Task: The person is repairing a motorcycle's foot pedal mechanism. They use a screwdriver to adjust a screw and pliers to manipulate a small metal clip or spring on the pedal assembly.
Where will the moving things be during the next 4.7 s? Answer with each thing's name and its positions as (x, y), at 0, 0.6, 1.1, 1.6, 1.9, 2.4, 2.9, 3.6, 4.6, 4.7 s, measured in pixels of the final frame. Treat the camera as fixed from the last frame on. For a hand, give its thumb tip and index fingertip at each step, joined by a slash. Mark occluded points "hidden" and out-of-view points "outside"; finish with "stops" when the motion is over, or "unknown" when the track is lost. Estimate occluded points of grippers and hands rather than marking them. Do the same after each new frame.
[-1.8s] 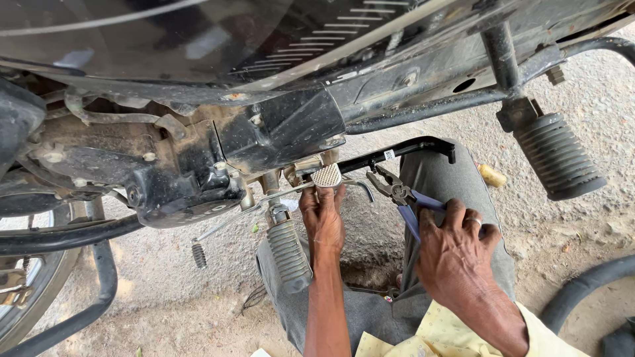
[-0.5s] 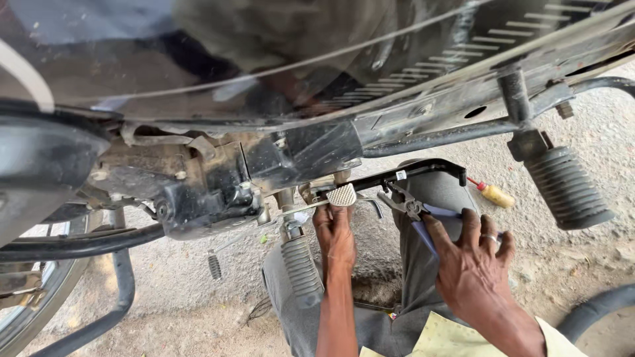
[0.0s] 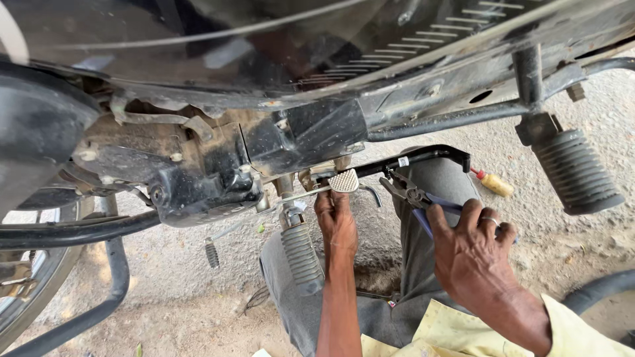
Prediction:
blue-handled pliers: (415, 196) (419, 194) (437, 205) (418, 194) (414, 191) (408, 192) (415, 192) (422, 188) (414, 191) (411, 191)
left hand: (341, 186)/(346, 183) (342, 188)/(342, 182) (347, 193)/(340, 193) (345, 183)/(345, 178) (343, 186)/(341, 176) (342, 186)/(341, 177) (344, 186)/(341, 174) (350, 185)/(337, 169) stops
right hand: (446, 250)/(436, 207) (459, 226)/(438, 194) (474, 261)/(457, 209) (454, 247)/(441, 205) (449, 244)/(438, 198) (426, 242)/(427, 198) (445, 242)/(433, 199) (468, 226)/(446, 196) (456, 239)/(433, 199) (449, 244)/(432, 199)

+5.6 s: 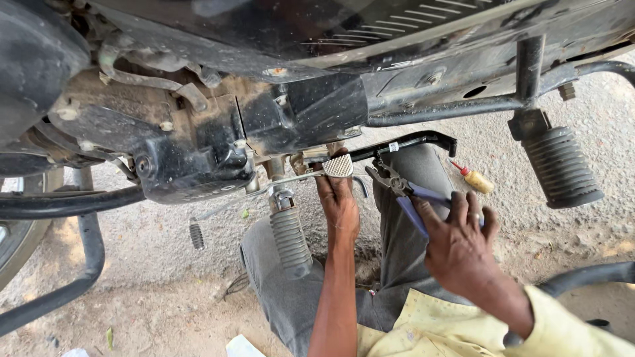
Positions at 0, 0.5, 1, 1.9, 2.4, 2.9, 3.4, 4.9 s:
blue-handled pliers: (399, 184) (402, 186) (399, 181) (397, 180) (399, 179) (405, 174) (407, 168) (408, 163)
thin metal hooked spring: hidden hidden hidden hidden hidden (352, 170) (362, 167) (365, 163)
left hand: (335, 172)/(332, 153) (336, 173)/(329, 153) (336, 174)/(328, 154) (334, 174)/(331, 154) (342, 172)/(336, 155) (341, 170)/(324, 152) (344, 167)/(329, 151) (364, 152)/(334, 125)
right hand: (439, 245)/(420, 196) (434, 253)/(419, 193) (422, 240)/(419, 196) (415, 241)/(415, 192) (434, 236)/(415, 189) (447, 228)/(424, 183) (456, 224)/(426, 177) (457, 210)/(429, 174)

